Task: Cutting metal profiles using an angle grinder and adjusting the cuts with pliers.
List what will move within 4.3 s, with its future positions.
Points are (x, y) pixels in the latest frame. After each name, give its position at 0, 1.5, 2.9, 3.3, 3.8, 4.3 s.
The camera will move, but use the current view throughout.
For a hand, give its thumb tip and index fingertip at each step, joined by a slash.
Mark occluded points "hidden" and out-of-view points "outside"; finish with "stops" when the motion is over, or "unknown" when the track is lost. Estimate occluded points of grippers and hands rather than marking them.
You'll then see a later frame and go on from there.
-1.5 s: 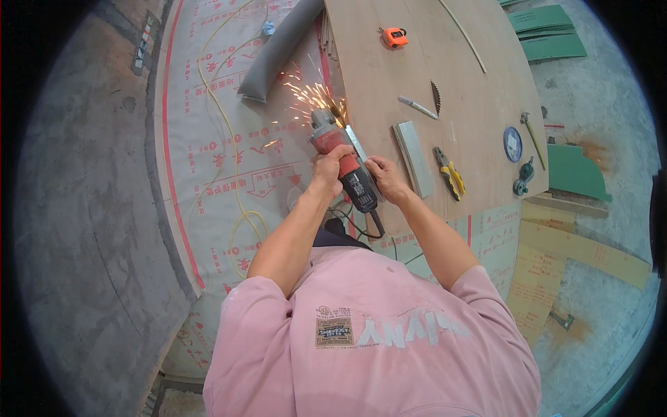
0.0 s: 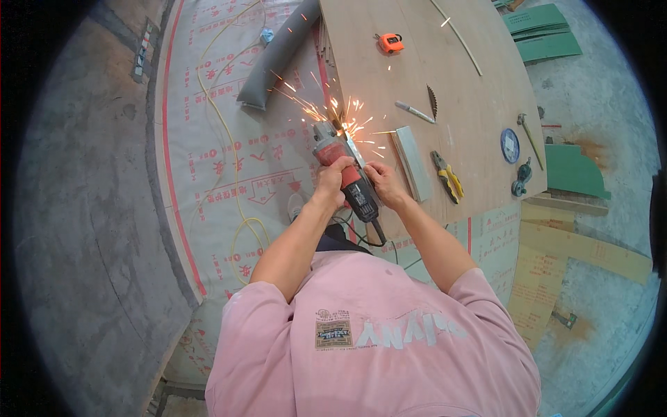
red and black angle grinder: (345, 170) (332, 171) (334, 174) (336, 175) (328, 170) (341, 168)
silver metal profile: (357, 157) (357, 169) (359, 172) (359, 172) (370, 164) (364, 167)
left hand: (351, 158)/(351, 159) (340, 162)/(341, 159) (341, 167)/(344, 164) (342, 168)/(346, 167) (336, 162)/(341, 157) (347, 159)/(354, 162)
right hand: (364, 167)/(358, 170) (361, 192)/(363, 166) (361, 191)/(364, 166) (362, 191)/(364, 165) (371, 186)/(374, 175) (373, 177)/(375, 173)

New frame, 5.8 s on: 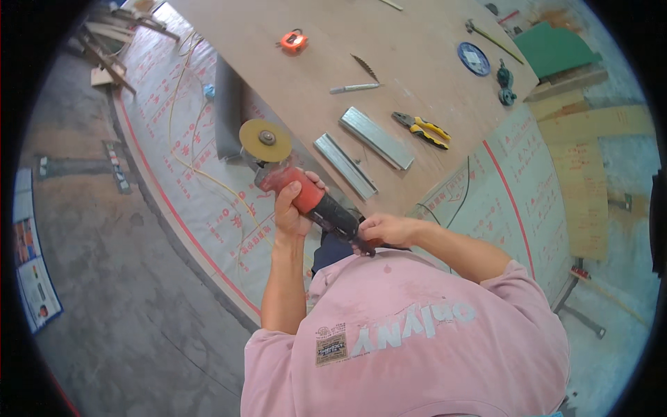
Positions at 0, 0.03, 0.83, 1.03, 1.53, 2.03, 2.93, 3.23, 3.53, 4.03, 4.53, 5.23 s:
red and black angle grinder: (300, 192) (302, 191) (450, 175) (476, 165) (469, 121) stops
white marker pen: (354, 88) (354, 88) (354, 88) (354, 88) (354, 88) (354, 88) (400, 154) (429, 174) (499, 202) (403, 217) (379, 210) (345, 74)
left hand: (296, 184)/(303, 173) (298, 184)/(305, 172) (438, 187)/(441, 174) (457, 184)/(456, 172) (343, 185)/(340, 179) (336, 104)/(328, 93) (373, 161)/(370, 162) (397, 175)/(387, 177) (353, 161)/(356, 176) (352, 174)/(345, 188) (353, 188)/(343, 199) (325, 92)/(324, 95)
right hand: (362, 235)/(356, 240) (361, 236)/(354, 241) (417, 226)/(425, 202) (450, 205)/(461, 189) (463, 153)/(467, 144) (457, 148)/(471, 134) (402, 152)/(394, 151) (436, 170)/(426, 169) (496, 198)/(487, 193) (395, 225)/(401, 214) (364, 218)/(369, 211) (399, 135)/(414, 122)

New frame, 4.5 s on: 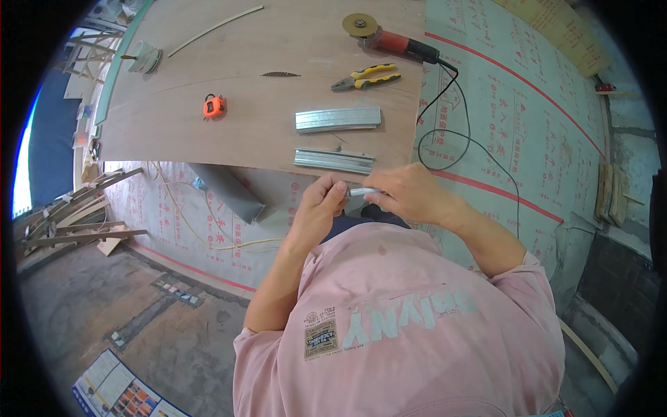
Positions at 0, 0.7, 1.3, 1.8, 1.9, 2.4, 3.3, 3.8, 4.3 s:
silver metal profile: (338, 118) (338, 118) (350, 120) (277, 79) (270, 79) (252, 95) (243, 100) (247, 100) (249, 97)
yellow and black pliers: (366, 78) (366, 78) (416, 80) (367, 161) (351, 157) (328, 158) (316, 162) (316, 162) (324, 160)
white marker pen: (362, 192) (257, 101) stops
left hand: (341, 182)/(342, 196) (268, 122)/(270, 124) (333, 135)/(337, 113) (286, 80)/(287, 81) (278, 79)/(279, 80) (266, 96)/(260, 97) (251, 89)/(245, 90) (252, 88)/(246, 90) (260, 82)/(244, 82)
right hand: (368, 199)/(369, 189) (352, 101)/(354, 81) (409, 98)/(418, 91) (371, 190)/(368, 180) (357, 189)/(354, 176) (334, 187)/(338, 179) (323, 192)/(334, 187) (322, 190)/(332, 186) (327, 181)/(339, 182)

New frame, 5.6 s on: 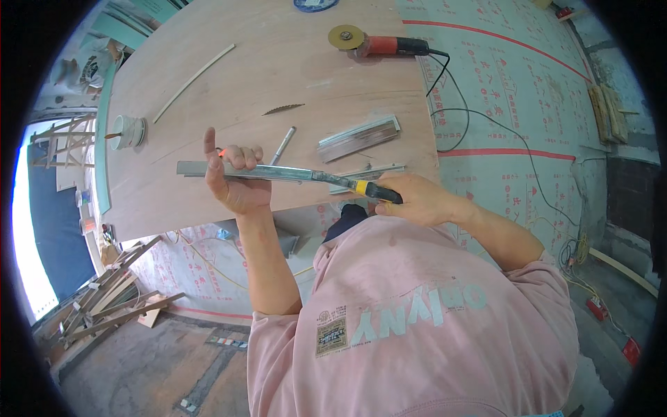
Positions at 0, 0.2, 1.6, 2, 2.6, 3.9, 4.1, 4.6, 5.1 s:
silver metal profile: (246, 171) (249, 174) (247, 182) (331, 181) (273, 146) (270, 137) (305, 130) (253, 164) (251, 175)
yellow and black pliers: (360, 187) (361, 190) (363, 192) (382, 138) (370, 182) (364, 183) (359, 190) (355, 182) (353, 195)
left hand: (211, 163)/(212, 131) (214, 166)/(216, 133) (221, 176)/(227, 150) (314, 180)/(298, 150) (264, 124)/(258, 129) (286, 125)/(266, 128) (324, 144)/(301, 136) (214, 153)/(225, 139) (222, 164)/(224, 135)
right hand: (380, 210)/(378, 202) (380, 211)/(377, 204) (373, 206)/(378, 200) (404, 151)/(401, 144) (387, 207)/(386, 205) (370, 204)/(378, 204) (372, 208)/(386, 208) (368, 204)/(372, 205) (371, 219)/(372, 208)

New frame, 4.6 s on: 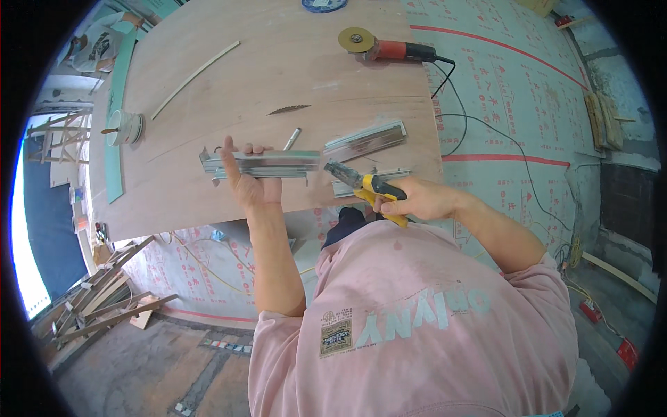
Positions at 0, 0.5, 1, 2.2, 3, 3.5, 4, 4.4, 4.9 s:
silver metal profile: (369, 181) (369, 181) (369, 181) (369, 181) (294, 154) (292, 154) (296, 153) (297, 155) (301, 166)
silver metal profile: (261, 164) (261, 174) (273, 178) (303, 146) stops
yellow and black pliers: (367, 186) (364, 198) (372, 198) (415, 188) (386, 196) (377, 193) (381, 180) (388, 174) (395, 194)
left hand: (222, 150)/(233, 136) (232, 161)/(234, 131) (264, 167)/(262, 135) (347, 182)/(337, 164) (272, 124)/(275, 136) (278, 125)/(282, 139) (301, 134)/(293, 142) (293, 142)/(284, 133) (264, 141)/(276, 136)
right hand: (379, 208)/(383, 208) (382, 223)/(381, 212) (382, 216)/(386, 210) (416, 206)/(423, 210) (400, 219)/(399, 210) (391, 217)/(388, 204) (394, 193)/(399, 191) (404, 196)/(407, 191) (409, 211)/(413, 214)

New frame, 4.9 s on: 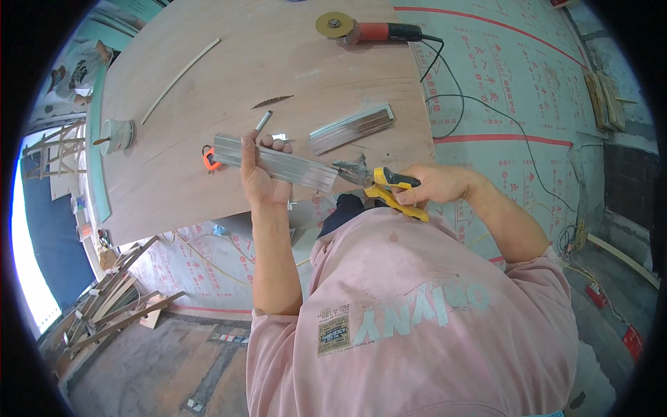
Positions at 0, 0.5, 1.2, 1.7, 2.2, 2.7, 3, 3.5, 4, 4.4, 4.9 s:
silver metal profile: (276, 163) (279, 164) (281, 165) (274, 159) (330, 178) (328, 172) (332, 175) (295, 150) (263, 141) (261, 148) (261, 150)
yellow and black pliers: (379, 183) (380, 190) (379, 192) (377, 192) (388, 140) (382, 125) (385, 128) (388, 125) (358, 177) stops
left hand: (242, 140)/(254, 133) (242, 144)/(257, 135) (246, 144)/(261, 136) (247, 130)/(264, 126) (301, 164)/(294, 138) (347, 170)/(332, 153) (352, 174)/(333, 153) (308, 143)/(294, 135) (267, 123)/(256, 134) (263, 127)/(254, 139) (261, 128)/(254, 140)
right hand: (395, 201)/(401, 203) (394, 210)/(394, 215) (394, 212)/(390, 215) (386, 209)/(395, 216) (416, 158)/(411, 149) (413, 136)/(411, 128) (416, 139)/(409, 131) (404, 146)/(401, 134) (374, 205)/(373, 196) stops

